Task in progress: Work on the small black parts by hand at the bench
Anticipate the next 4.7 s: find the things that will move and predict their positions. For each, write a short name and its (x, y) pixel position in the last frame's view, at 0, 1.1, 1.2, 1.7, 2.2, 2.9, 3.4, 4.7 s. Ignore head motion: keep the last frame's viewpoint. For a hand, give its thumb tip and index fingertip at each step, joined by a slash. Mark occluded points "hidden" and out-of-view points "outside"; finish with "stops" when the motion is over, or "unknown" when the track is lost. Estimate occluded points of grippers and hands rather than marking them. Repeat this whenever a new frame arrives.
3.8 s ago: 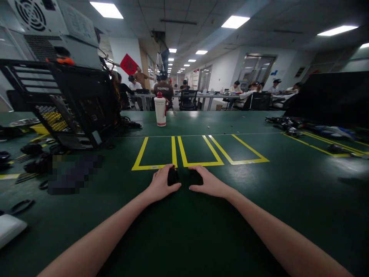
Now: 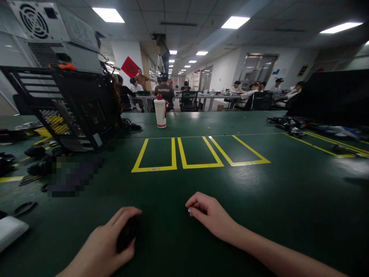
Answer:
right hand: (191, 209)/(187, 207) (184, 179)/(181, 168) stops

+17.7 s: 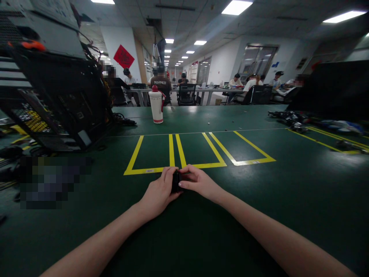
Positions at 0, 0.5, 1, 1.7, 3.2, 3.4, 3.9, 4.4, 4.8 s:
right hand: (181, 186)/(179, 175) (181, 185)/(179, 173) (181, 183)/(178, 172) (181, 185)/(179, 173) (182, 190)/(180, 178) (182, 188)/(180, 176) (183, 188)/(180, 178) (183, 191)/(181, 178) (183, 195)/(180, 178)

